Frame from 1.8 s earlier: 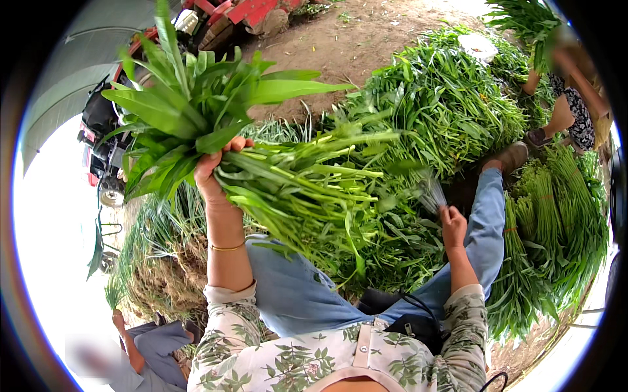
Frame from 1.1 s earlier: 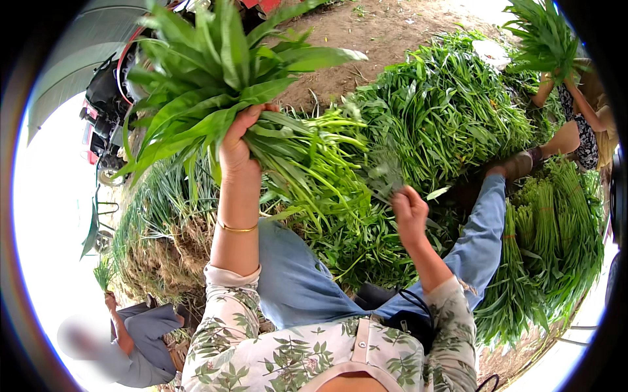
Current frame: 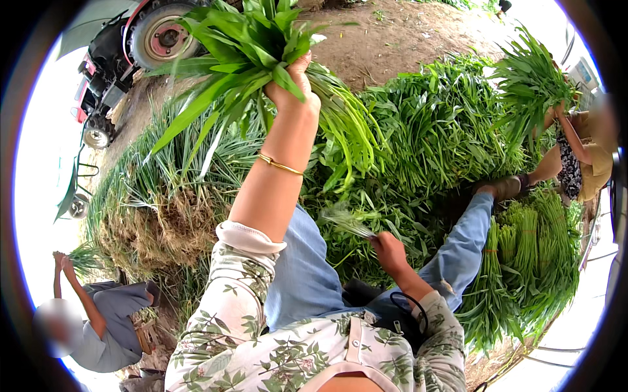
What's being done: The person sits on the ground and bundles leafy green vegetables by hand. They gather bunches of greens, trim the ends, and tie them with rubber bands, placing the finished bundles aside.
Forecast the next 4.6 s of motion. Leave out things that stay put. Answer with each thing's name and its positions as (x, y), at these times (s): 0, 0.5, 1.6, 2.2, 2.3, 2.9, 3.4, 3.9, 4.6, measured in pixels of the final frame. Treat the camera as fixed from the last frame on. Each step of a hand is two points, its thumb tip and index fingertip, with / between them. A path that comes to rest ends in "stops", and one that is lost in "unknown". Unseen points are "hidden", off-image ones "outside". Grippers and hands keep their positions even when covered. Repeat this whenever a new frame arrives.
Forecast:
bunch of water spinach: (289, 78) (290, 86) (253, 90) (235, 113) (244, 109) (279, 108) (255, 99) (249, 96) (265, 54)
metal wire comb: (353, 225) (373, 216) (408, 206) (375, 220) (399, 213) (404, 171) (404, 183) (398, 185) (373, 198)
left hand: (308, 52)/(279, 49) (304, 54)/(280, 58) (236, 75)/(245, 71) (205, 119)/(228, 110) (206, 113)/(234, 102) (279, 123)/(296, 104) (237, 93)/(247, 81) (232, 75)/(241, 66) (258, 1)/outside
right hand: (372, 241)/(377, 241) (385, 240)/(388, 238) (414, 222)/(413, 230) (386, 221)/(392, 233) (410, 222)/(408, 229) (388, 187)/(380, 192) (401, 193)/(392, 199) (398, 199)/(387, 205) (389, 216)/(387, 209)

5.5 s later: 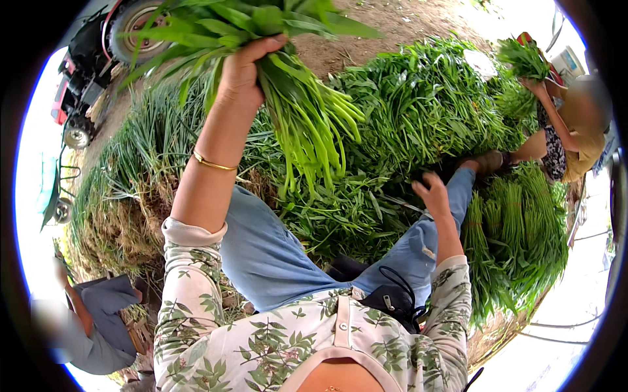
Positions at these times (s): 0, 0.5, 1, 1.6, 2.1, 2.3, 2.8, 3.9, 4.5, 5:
bunch of water spinach: (275, 64) (344, 124) (367, 160) (349, 175) (348, 171) (356, 163) (347, 172) (369, 185) stops
left hand: (279, 38)/(276, 31) (362, 73)/(366, 78) (343, 175)/(326, 160) (360, 222)/(363, 207) (359, 226)/(359, 211) (361, 224)/(359, 206) (350, 228)/(342, 211) (344, 229)/(345, 220) stops
right hand: (414, 184)/(423, 175) (357, 170)/(323, 151) (383, 151)/(356, 143) (363, 187)/(358, 183) (375, 179)/(387, 168) (372, 175)/(371, 164) (352, 198)/(356, 177) (375, 179)/(382, 174) (369, 203)/(382, 195) (383, 185)/(393, 182)

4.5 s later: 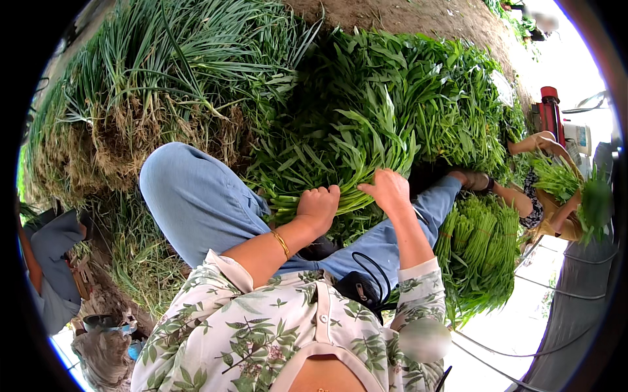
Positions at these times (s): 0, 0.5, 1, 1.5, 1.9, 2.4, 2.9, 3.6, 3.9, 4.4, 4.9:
bunch of water spinach: (365, 171) (368, 170) (351, 147) (346, 156) (345, 160) (354, 149) (340, 162) (334, 159) (358, 143) (354, 153) (391, 188)
left hand: (325, 206)/(329, 196) (325, 205)/(330, 194) (348, 202)/(353, 186) (350, 191)/(354, 187) (342, 184)/(348, 191) (348, 203)/(355, 196) (338, 194)/(344, 192) (334, 187)/(341, 183) (348, 202)/(358, 186) (346, 203)/(352, 190) (372, 220)/(376, 217)
right hand: (363, 186)/(378, 182) (382, 171)/(393, 171) (423, 152)/(434, 142) (352, 180)/(352, 190) (341, 209)/(344, 216) (354, 201)/(349, 206) (360, 207)/(356, 205) (461, 191)/(460, 193) (374, 187)/(372, 185) (357, 188)/(358, 180) (386, 199)/(374, 159)

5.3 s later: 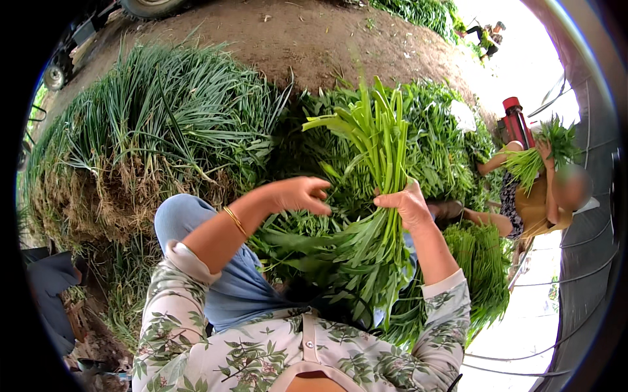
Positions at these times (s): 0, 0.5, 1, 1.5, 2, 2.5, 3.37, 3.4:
bunch of water spinach: (383, 196) (343, 189) (391, 211) (395, 221) (393, 225) (399, 227) (408, 235) (408, 234)
left hand: (327, 211)/(328, 185) (354, 167)/(349, 147) (353, 156)/(349, 167) (344, 156)/(348, 145) (337, 134)/(336, 129) (359, 141)/(348, 147) (384, 203)/(376, 193) (383, 201)/(376, 193)
right hand: (378, 200)/(378, 177) (347, 223)/(356, 171) (384, 227)/(388, 206) (386, 242)/(389, 221) (385, 245)/(387, 222) (392, 242)/(396, 222) (401, 252)/(399, 231) (401, 252)/(399, 231)

